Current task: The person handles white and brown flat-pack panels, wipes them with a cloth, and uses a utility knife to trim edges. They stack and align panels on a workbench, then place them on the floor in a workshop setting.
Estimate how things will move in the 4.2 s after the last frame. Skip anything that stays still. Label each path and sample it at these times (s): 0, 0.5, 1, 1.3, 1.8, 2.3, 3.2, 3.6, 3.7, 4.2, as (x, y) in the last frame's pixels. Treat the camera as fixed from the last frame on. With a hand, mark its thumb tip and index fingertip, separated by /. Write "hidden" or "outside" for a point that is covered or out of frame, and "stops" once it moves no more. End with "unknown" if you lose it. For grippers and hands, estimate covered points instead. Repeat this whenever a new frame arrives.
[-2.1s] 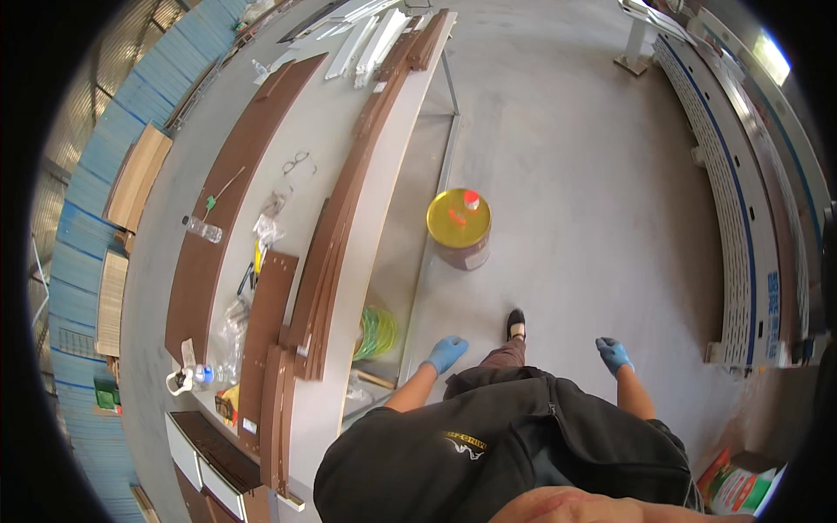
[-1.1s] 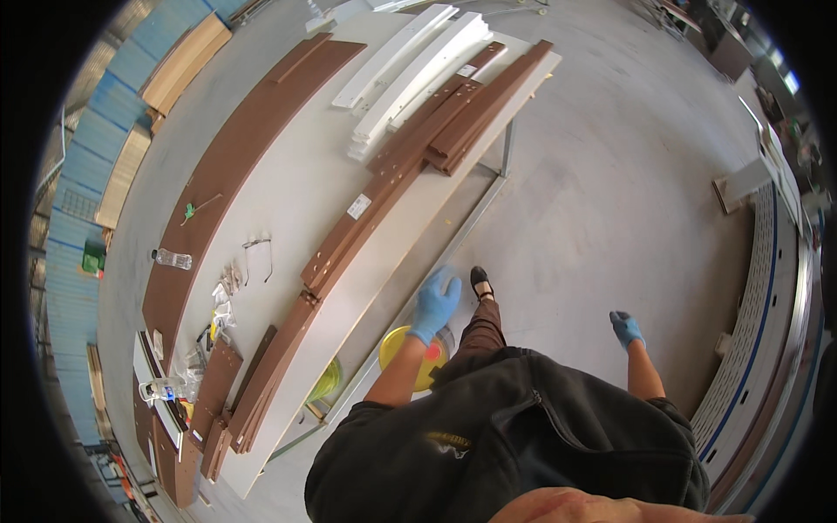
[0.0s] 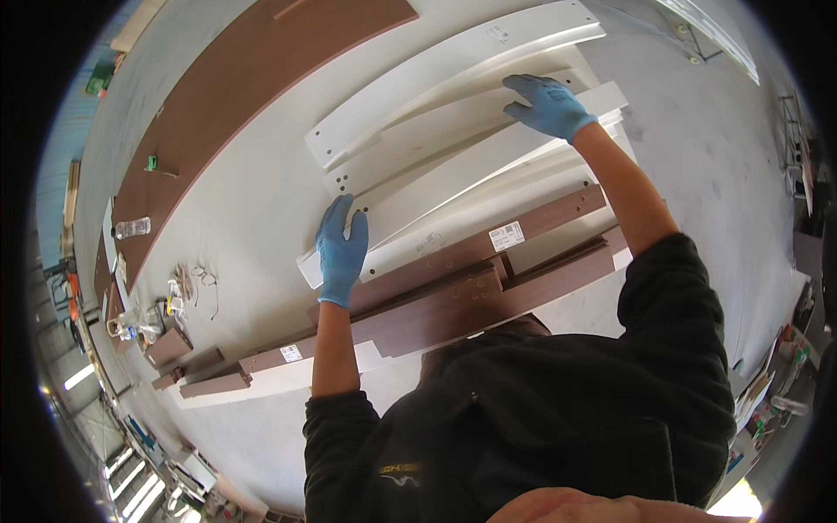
short white strip: (471, 110) (454, 112) (410, 86) (406, 84) (416, 78) stops
left hand: (357, 216)/(349, 201) (364, 216)/(358, 204) (365, 213)/(359, 203) (368, 214)/(361, 203) (364, 212)/(357, 199) (362, 214)/(359, 200) (395, 231)/(372, 190) (384, 242)/(371, 193) (383, 243)/(371, 194) (303, 249)/(285, 234)
right hand: (512, 109)/(510, 82) (487, 130)/(473, 98) (459, 94)/(441, 59) (449, 86)/(429, 54) (494, 132)/(461, 103) (486, 130)/(456, 100) (482, 127)/(453, 102) (526, 151)/(500, 105) (539, 160)/(515, 112) (636, 92)/(626, 96)

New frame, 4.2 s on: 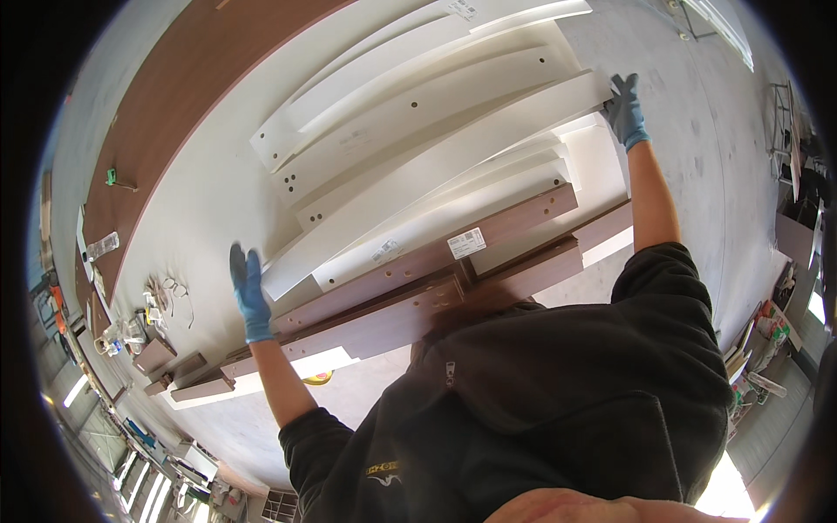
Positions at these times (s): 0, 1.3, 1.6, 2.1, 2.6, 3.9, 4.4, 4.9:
white panel with drilled holes: (451, 199) (451, 199) (451, 199) (451, 199) (428, 212) (280, 378) (313, 521) outside
stack of long white strips: (432, 167) (407, 158) (393, 116) (403, 113) (385, 123) stops
piece of yellow tape: hidden hidden hidden hidden hidden (200, 392) (266, 483) outside
left hand: (263, 260)/(244, 245) (235, 262)/(235, 247) (205, 229)/(216, 221) (229, 222)/(240, 222) (321, 252)/(316, 268) (233, 460)/(189, 407) (341, 497)/(296, 452) (386, 513)/(374, 500)
right hand: (622, 77)/(609, 77) (608, 60)/(600, 60) (611, 37)/(603, 37) (592, 51)/(596, 52) (553, 152)/(566, 156) (533, 203)/(513, 185) (387, 413)/(375, 415) outside

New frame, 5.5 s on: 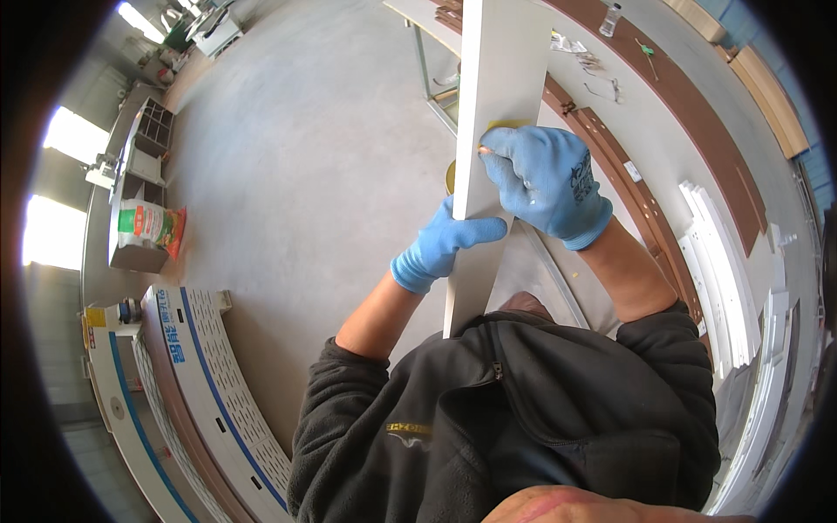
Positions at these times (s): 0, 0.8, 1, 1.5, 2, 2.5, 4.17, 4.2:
white panel with drilled holes: (487, 183) (384, 111) (368, 105) (317, 80) (318, 66) (319, 34) outside outside
piece of yellow tape: (497, 131) (372, 44) (356, 39) (289, 38) (294, 28) outside outside outside
left hand: (500, 226)/(511, 200) (399, 109)/(399, 98) (382, 95)/(380, 87) (308, 73)/(319, 68) (307, 55)/(317, 54) (312, 20)/(321, 20) outside outside
right hand: (487, 152)/(490, 141) (373, 59)/(372, 53) (356, 55)/(355, 49) (290, 42)/(292, 38) (292, 32)/(297, 29) outside outside outside

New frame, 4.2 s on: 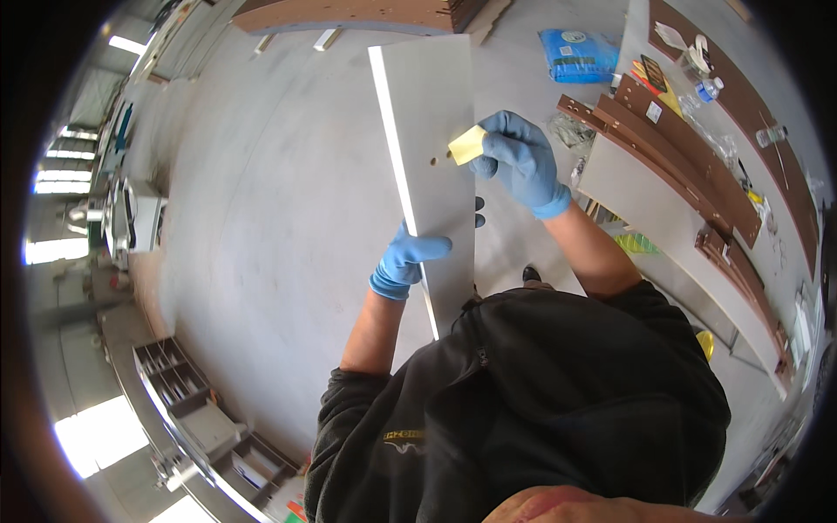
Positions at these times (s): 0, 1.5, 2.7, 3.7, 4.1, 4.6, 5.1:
white panel with drilled holes: (438, 196) (448, 106) (355, 9) outside outside outside (575, 3)
piece of yellow tape: (467, 144) (605, 223) hidden hidden hidden hidden hidden
left hand: (448, 248)/(466, 193) (447, 114)/(462, 106) outside outside outside outside outside
right hand: (487, 146)/(478, 149) (603, 226)/(602, 219) (387, 51)/(398, 19) outside outside/(616, 2) (637, 18)/(644, 29) (672, 46)/(683, 52)

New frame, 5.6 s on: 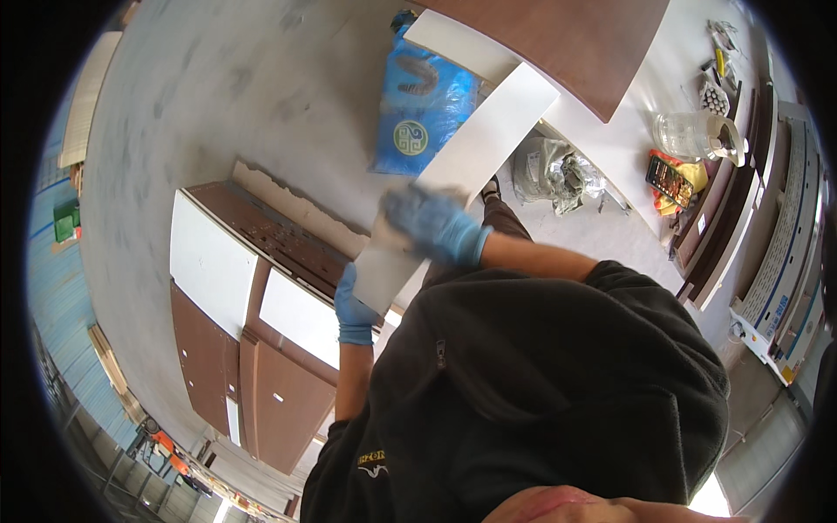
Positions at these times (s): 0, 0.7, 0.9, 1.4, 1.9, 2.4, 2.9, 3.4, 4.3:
white panel with drilled holes: (464, 167) (433, 187) (434, 188) (429, 189) (430, 178) (429, 170) (419, 169) (438, 190) (447, 196)
beige wiping cloth: (408, 216) (508, 73) (447, 127) (449, 135) (351, 252) (360, 209) (430, 175) (492, 184) (442, 132)
left hand: (344, 267)/(370, 254) (336, 261)/(358, 252) (328, 261)/(355, 249) (302, 266)/(346, 239) (290, 271)/(335, 235) (281, 265)/(329, 228) (299, 250)/(325, 224) (354, 290)/(343, 258) (396, 300)/(312, 283)
right hand: (414, 229)/(391, 201) (492, 97)/(495, 69) (446, 152)/(441, 119) (436, 171)/(425, 134) (359, 280)/(332, 259) (370, 229)/(352, 195) (444, 192)/(426, 168) (509, 146)/(491, 143) (467, 136)/(454, 131)

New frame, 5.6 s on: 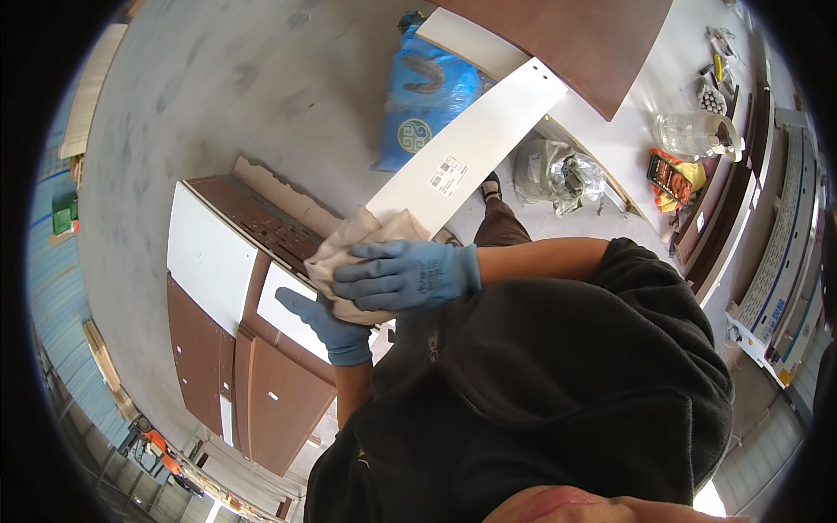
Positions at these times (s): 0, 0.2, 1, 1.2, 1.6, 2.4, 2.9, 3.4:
white panel with drilled holes: (447, 170) (433, 171) (324, 282) (297, 330) (294, 371) (308, 344) (310, 339) (306, 337)
beige wiping cloth: (360, 261) (459, 175) (463, 146) hidden hidden hidden hidden hidden
left hand: (284, 287)/(337, 243) (321, 265)/(346, 242) (349, 397)/(343, 375) (346, 410)/(342, 395) (344, 414)/(342, 405) (351, 379)/(350, 375) (357, 371)/(359, 368) (352, 369)/(354, 366)
right hand: (392, 303)/(357, 298) (481, 212)/(459, 187) (457, 166)/(445, 136) (423, 218)/(405, 199) (400, 251)/(394, 243) (404, 289)/(414, 283) (331, 326)/(321, 325) (293, 325)/(277, 320)

